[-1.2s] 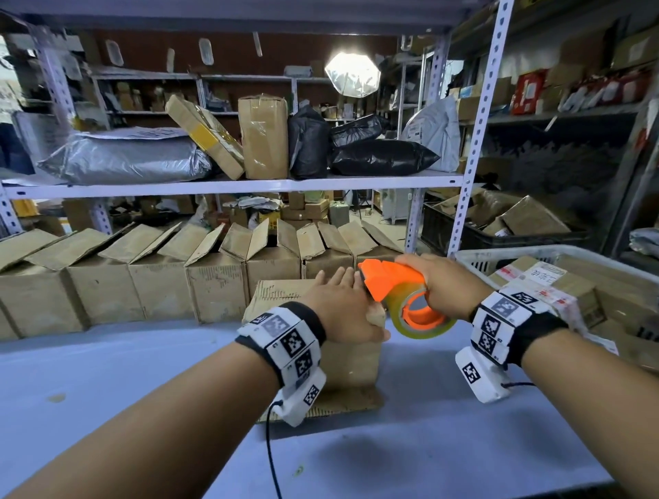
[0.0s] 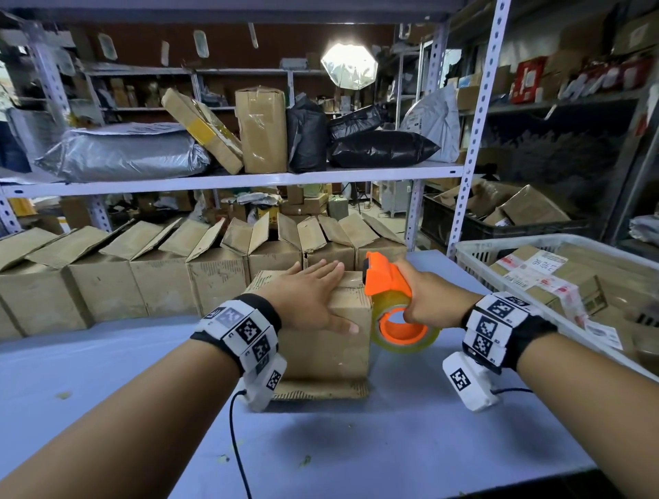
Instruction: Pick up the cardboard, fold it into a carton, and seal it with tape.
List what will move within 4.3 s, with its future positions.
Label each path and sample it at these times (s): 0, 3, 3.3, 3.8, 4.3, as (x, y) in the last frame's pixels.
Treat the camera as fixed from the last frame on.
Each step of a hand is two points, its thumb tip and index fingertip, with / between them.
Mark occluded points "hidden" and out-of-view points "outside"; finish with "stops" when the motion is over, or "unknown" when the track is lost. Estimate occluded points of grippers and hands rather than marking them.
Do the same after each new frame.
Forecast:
orange tape dispenser with tape roll: (397, 306) (432, 331) (455, 328) (447, 330) (447, 330)
left hand: (359, 327)/(342, 260) (357, 323)/(344, 262) (358, 324)/(345, 262) (361, 324)/(343, 262) (360, 306)/(336, 265)
right hand: (398, 316)/(394, 277) (439, 323)/(432, 310) (447, 321)/(463, 322) (380, 262)/(376, 257) (337, 278)/(356, 268)

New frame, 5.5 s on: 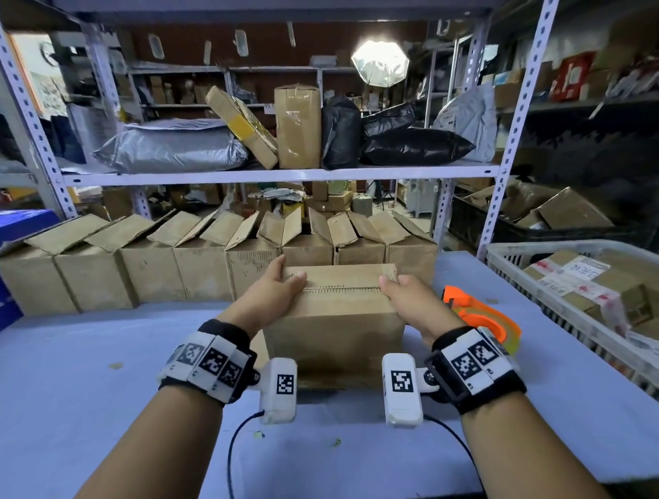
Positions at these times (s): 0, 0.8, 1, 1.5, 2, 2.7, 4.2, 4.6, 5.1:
brown cardboard carton: (335, 327) (334, 279) (341, 262) (350, 317) (349, 320) (349, 321) (343, 325) (344, 328) (340, 313)
left hand: (305, 268)/(285, 250) (258, 230)/(277, 245) (258, 243)/(267, 269) (301, 302)/(266, 238) (319, 317)/(317, 287) (300, 283)/(283, 250) (355, 320)/(352, 268) (351, 332)/(344, 265) (324, 323)/(317, 261)
right hand: (380, 274)/(372, 289) (415, 243)/(402, 244) (427, 240)/(414, 254) (400, 322)/(399, 274) (386, 325)/(385, 299) (395, 286)/(394, 282) (377, 267)/(358, 268) (338, 312)/(348, 263) (360, 322)/(354, 261)

